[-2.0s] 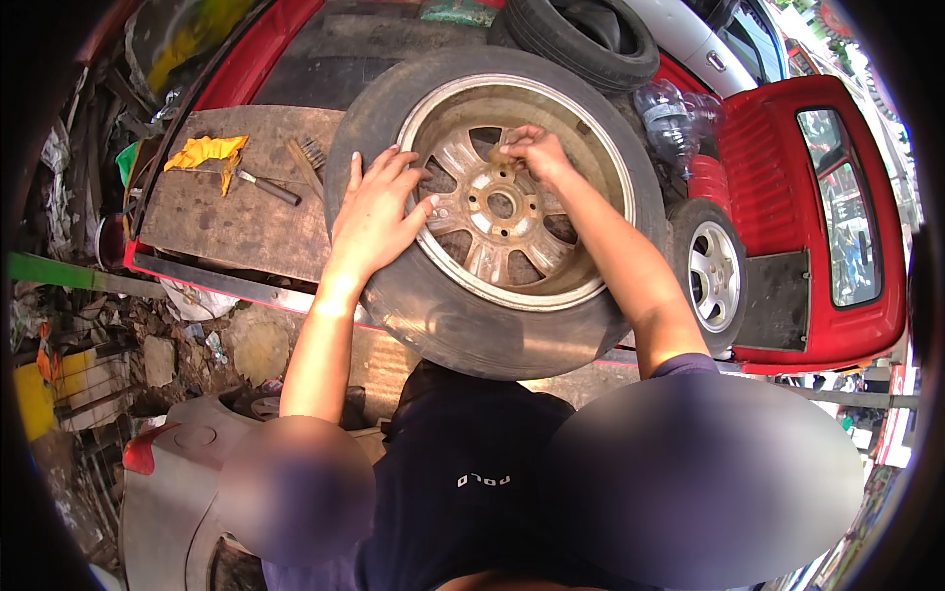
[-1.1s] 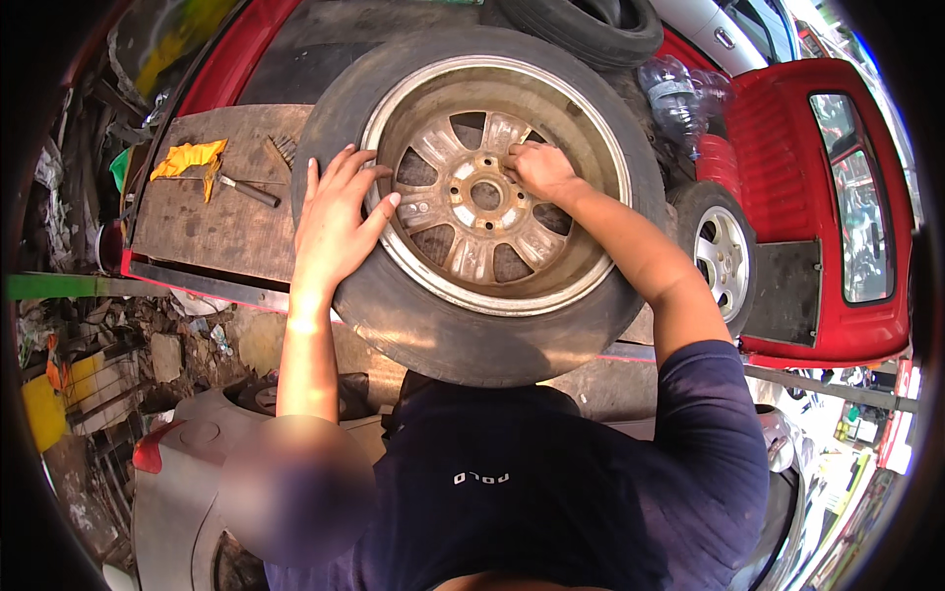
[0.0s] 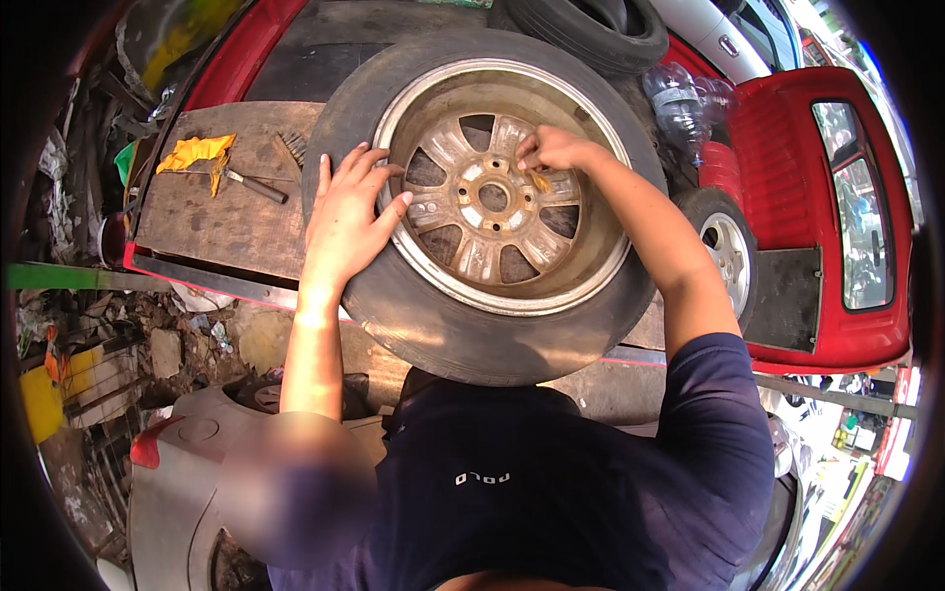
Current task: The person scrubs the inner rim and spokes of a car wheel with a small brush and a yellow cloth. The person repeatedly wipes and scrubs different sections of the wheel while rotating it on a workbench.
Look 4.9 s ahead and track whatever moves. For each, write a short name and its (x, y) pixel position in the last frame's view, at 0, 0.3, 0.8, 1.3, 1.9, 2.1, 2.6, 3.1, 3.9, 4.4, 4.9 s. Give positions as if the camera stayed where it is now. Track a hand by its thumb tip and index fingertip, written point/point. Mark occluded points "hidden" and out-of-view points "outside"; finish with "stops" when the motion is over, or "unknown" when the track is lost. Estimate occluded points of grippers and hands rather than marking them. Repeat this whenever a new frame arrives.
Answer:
car wheel with dirty alloy rim and tire: (492, 195) (491, 195) (488, 197) (488, 202) (482, 207) (482, 207) (487, 205) (492, 203) (502, 199) (504, 198) (511, 197)
small brownish-yellow scrubbing cloth: (539, 180) (519, 172) (518, 166) (525, 197) (526, 206) (525, 213) (529, 199) (537, 207) (551, 222) (545, 229) hidden
right hand: (525, 172)/(522, 166) (523, 178)/(522, 171) (528, 176)/(528, 171) (535, 209)/(532, 204) (532, 215)/(532, 208) (531, 216)/(540, 208) (521, 208)/(528, 203) (516, 210)/(522, 204) (546, 216)/(544, 205) (564, 236)/(557, 231) (554, 242)/(547, 241)

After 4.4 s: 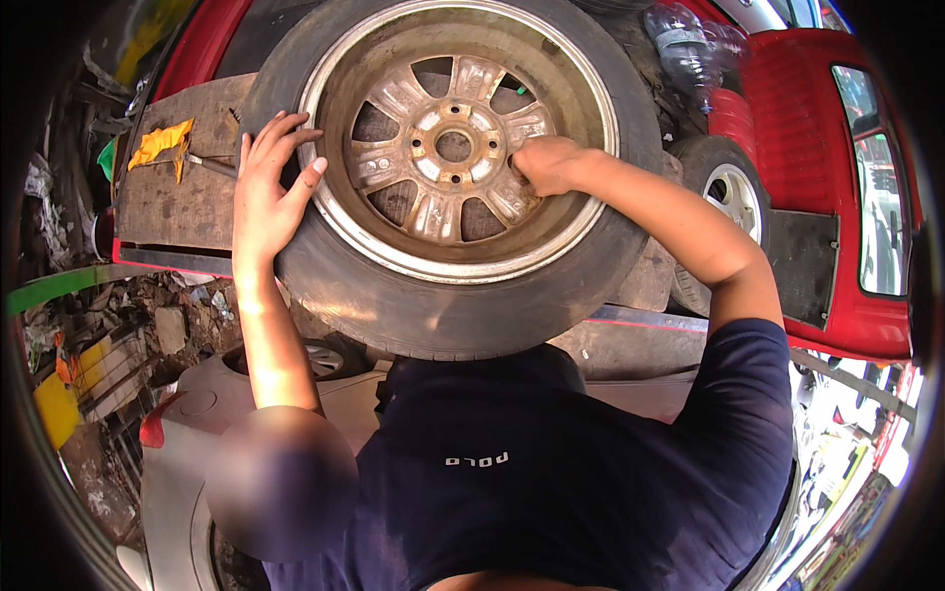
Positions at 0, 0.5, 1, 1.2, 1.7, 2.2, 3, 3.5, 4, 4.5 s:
small brownish-yellow scrubbing cloth: (520, 177) hidden hidden hidden hidden (492, 161) (514, 158) (509, 155) (499, 149) (509, 169)
left hand: (322, 162)/(314, 134) (341, 196)/(333, 168) (345, 195)/(332, 164) stops
right hand: (541, 184)/(534, 179) (529, 191)/(522, 190) (528, 189)/(524, 185) (523, 193)/(523, 191) (520, 191)/(520, 181) (518, 177)/(519, 170) (520, 164)/(520, 159) (510, 160)/(510, 155) (510, 153)/(503, 146) (516, 182)/(516, 171)

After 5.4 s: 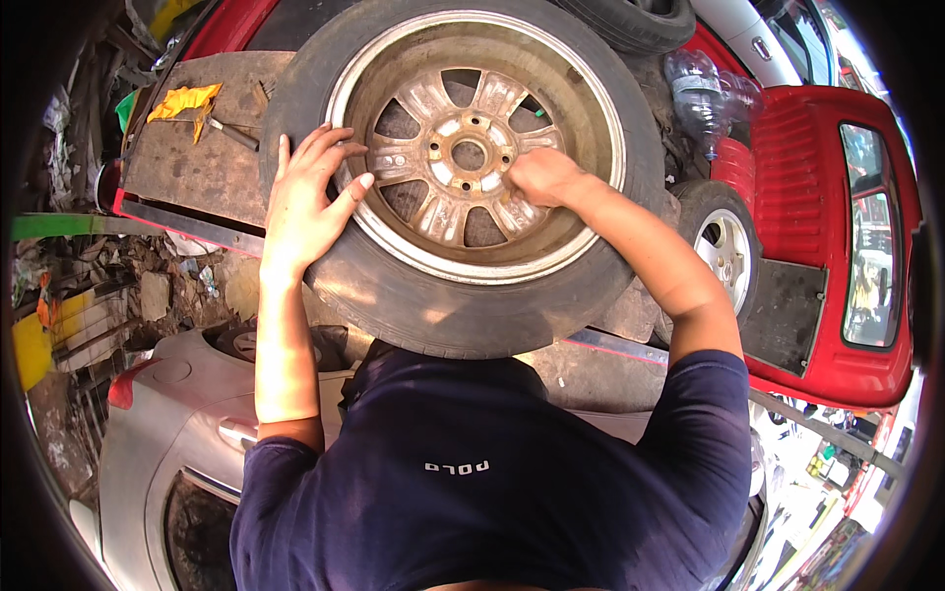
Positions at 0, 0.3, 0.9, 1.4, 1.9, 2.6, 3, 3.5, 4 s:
car wheel with dirty alloy rim and tire: (468, 155) (466, 157) (453, 158) (447, 171) (426, 164) (452, 158) (466, 155) (461, 154) (451, 155)
small brownish-yellow scrubbing cloth: (512, 183) (531, 169) (520, 218) (515, 191) (517, 208) (521, 197) (518, 216) (514, 217) (504, 201)
left hand: (368, 179)/(358, 148) (370, 178)/(359, 149) (372, 178)/(367, 147) (382, 174)/(375, 137) (386, 182)/(385, 146) unknown
right hand: (524, 193)/(525, 186) (531, 166)/(531, 157) (533, 215)/(529, 209) (523, 199)/(527, 192) (531, 212)/(514, 194) (531, 222)/(523, 201) (536, 231)/(523, 222) (531, 223)/(524, 214) (516, 216)/(512, 207)

